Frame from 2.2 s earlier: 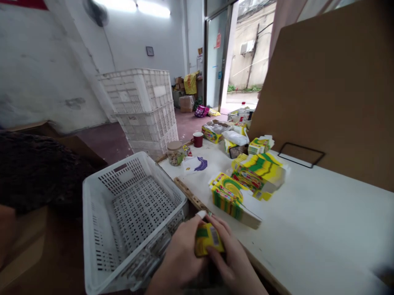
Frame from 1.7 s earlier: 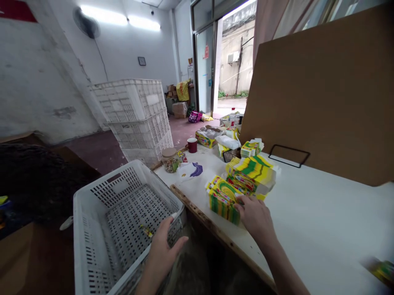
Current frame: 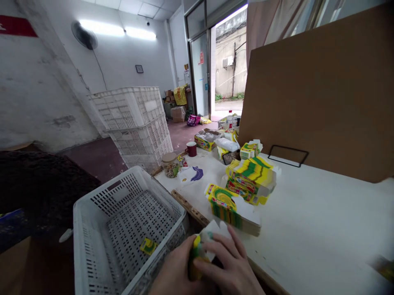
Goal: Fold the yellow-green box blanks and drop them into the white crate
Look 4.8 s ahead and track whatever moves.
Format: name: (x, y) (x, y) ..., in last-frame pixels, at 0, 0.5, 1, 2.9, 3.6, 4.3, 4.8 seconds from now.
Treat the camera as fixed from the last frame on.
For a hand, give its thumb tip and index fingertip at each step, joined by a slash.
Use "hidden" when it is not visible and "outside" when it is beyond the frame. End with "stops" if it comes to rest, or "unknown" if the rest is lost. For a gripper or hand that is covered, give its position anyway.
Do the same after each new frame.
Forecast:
yellow-green crayon box: (206, 246) (216, 257) (204, 254) (161, 232) stops
yellow-green crayon box: hidden hidden hidden (181, 237) (204, 245) (207, 256) (208, 258)
right hand: (208, 268)/(200, 255) (214, 252)/(206, 226) (211, 262)/(201, 241) (194, 271)/(198, 252) (217, 248)/(219, 224) (215, 259)/(200, 243) (219, 279)/(204, 258)

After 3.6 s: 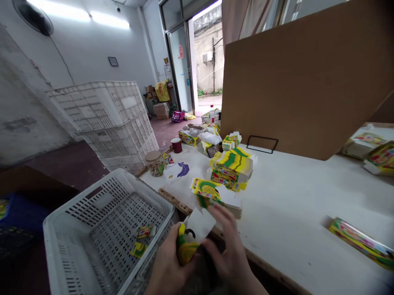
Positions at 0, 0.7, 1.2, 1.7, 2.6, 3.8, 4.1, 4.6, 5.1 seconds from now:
yellow-green crayon box: (192, 235) (195, 244) (196, 246) (132, 226) (134, 250) stops
yellow-green crayon box: (214, 192) (214, 192) (214, 192) (209, 188) (176, 229) (196, 253) (198, 247) (172, 220) hidden
yellow-green crayon box: hidden hidden hidden hidden (216, 189) (216, 189) (216, 189) (216, 189) (203, 194)
left hand: (196, 252)/(187, 224) (202, 250)/(184, 225) (197, 257)/(188, 225) (166, 226)/(147, 214) (166, 231)/(179, 226) (208, 264)/(195, 228) (203, 258)/(195, 233) (179, 231)/(161, 215) (180, 239)/(174, 218)
right hand: (202, 235)/(203, 213) (202, 246)/(187, 234) (205, 262)/(191, 247) (217, 198)/(218, 193) (189, 249)/(186, 236) (199, 255)/(188, 226) (205, 252)/(196, 218) (206, 220)/(206, 195) (209, 212)/(212, 208)

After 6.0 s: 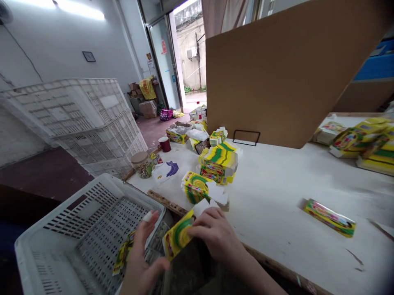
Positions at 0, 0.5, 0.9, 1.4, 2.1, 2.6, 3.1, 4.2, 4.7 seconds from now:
yellow-green crayon box: (183, 230) (193, 245) (185, 239) (180, 237) (123, 219) stops
yellow-green crayon box: (202, 185) (202, 185) (202, 185) (202, 185) (198, 179) (152, 246) (163, 240) (176, 244) (180, 241)
left hand: (170, 252)/(156, 216) (193, 255)/(185, 231) (187, 246)/(175, 225) (178, 241)/(165, 223) (177, 237)/(167, 224) (139, 241)/(156, 234) (162, 232)/(160, 234) (189, 252)/(179, 229) (185, 259)/(174, 229)
right hand: (191, 235)/(184, 240) (186, 237)/(181, 217) (190, 239)/(179, 221) (192, 241)/(185, 215) (205, 190)/(208, 185) (172, 279)/(174, 256) (180, 239)/(179, 248) (175, 261)/(169, 223) (192, 251)/(181, 245)

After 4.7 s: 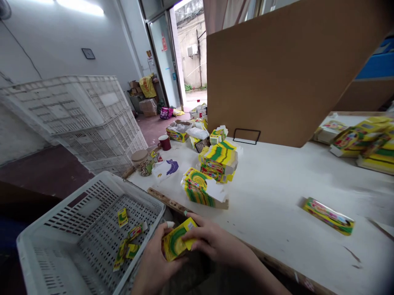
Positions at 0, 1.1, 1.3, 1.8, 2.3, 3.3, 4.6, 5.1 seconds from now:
yellow-green crayon box: (180, 238) (116, 256) stops
yellow-green crayon box: (203, 183) (155, 241) (151, 238) (182, 227) (190, 241) (178, 231) hidden hidden
yellow-green crayon box: hidden (203, 181) (203, 181) (203, 181) (203, 181) (203, 181) (198, 176) (161, 234)
left hand: (185, 255)/(174, 227) (144, 235)/(157, 223) (132, 238)/(152, 227) (165, 249)/(146, 214) (193, 249)/(181, 226) (174, 231)/(171, 226) (173, 235)/(164, 221) (162, 223)/(167, 211)
right hand: (192, 248)/(181, 242) (174, 266)/(177, 246) (165, 276)/(168, 239) (190, 230)/(182, 233) (182, 233)/(178, 214) (190, 238)/(181, 226) (205, 186)/(205, 181) (178, 249)/(182, 241)

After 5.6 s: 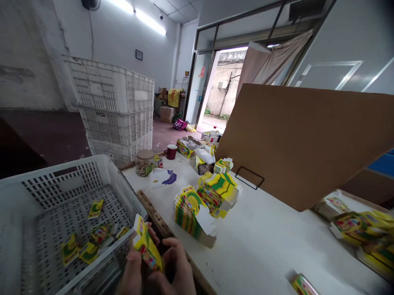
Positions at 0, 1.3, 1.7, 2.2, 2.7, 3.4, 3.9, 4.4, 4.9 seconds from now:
yellow-green crayon box: (148, 244) (160, 264) (163, 262) (157, 244) hidden hidden hidden hidden hidden
yellow-green crayon box: (196, 207) (196, 207) (196, 207) (196, 207) (193, 198) (143, 244) (158, 245) (165, 250) (171, 264)
right hand: (147, 273)/(158, 248) (166, 272)/(161, 252) (178, 271)/(172, 257) (174, 250)/(183, 219) (198, 213)/(201, 202) (146, 279)/(158, 252) (172, 252)/(172, 253) (176, 254)/(186, 224) (178, 261)/(169, 233)

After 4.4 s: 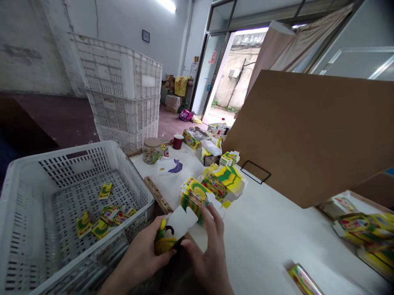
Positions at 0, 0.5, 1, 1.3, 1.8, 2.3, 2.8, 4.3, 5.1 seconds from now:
yellow-green crayon box: (172, 230) (178, 243) (171, 242) (169, 237) (151, 207) (129, 199) stops
yellow-green crayon box: (201, 193) (201, 193) (201, 193) (201, 193) (201, 193) (197, 191) (201, 189) (175, 228) (179, 238)
left hand: (175, 250)/(174, 221) (173, 258)/(176, 224) (175, 253)/(171, 220) (165, 252)/(168, 223) (157, 221)/(144, 199) (169, 238)/(167, 218) (175, 241)/(172, 220) (171, 247)/(166, 216) (167, 250)/(169, 223)
right hand: (184, 235)/(194, 210) (186, 241)/(177, 216) (179, 244)/(168, 231) (181, 247)/(172, 235) (198, 211)/(204, 196) (203, 200)/(208, 190) (204, 201)/(209, 200) (193, 238)/(190, 224) (184, 239)/(181, 221)

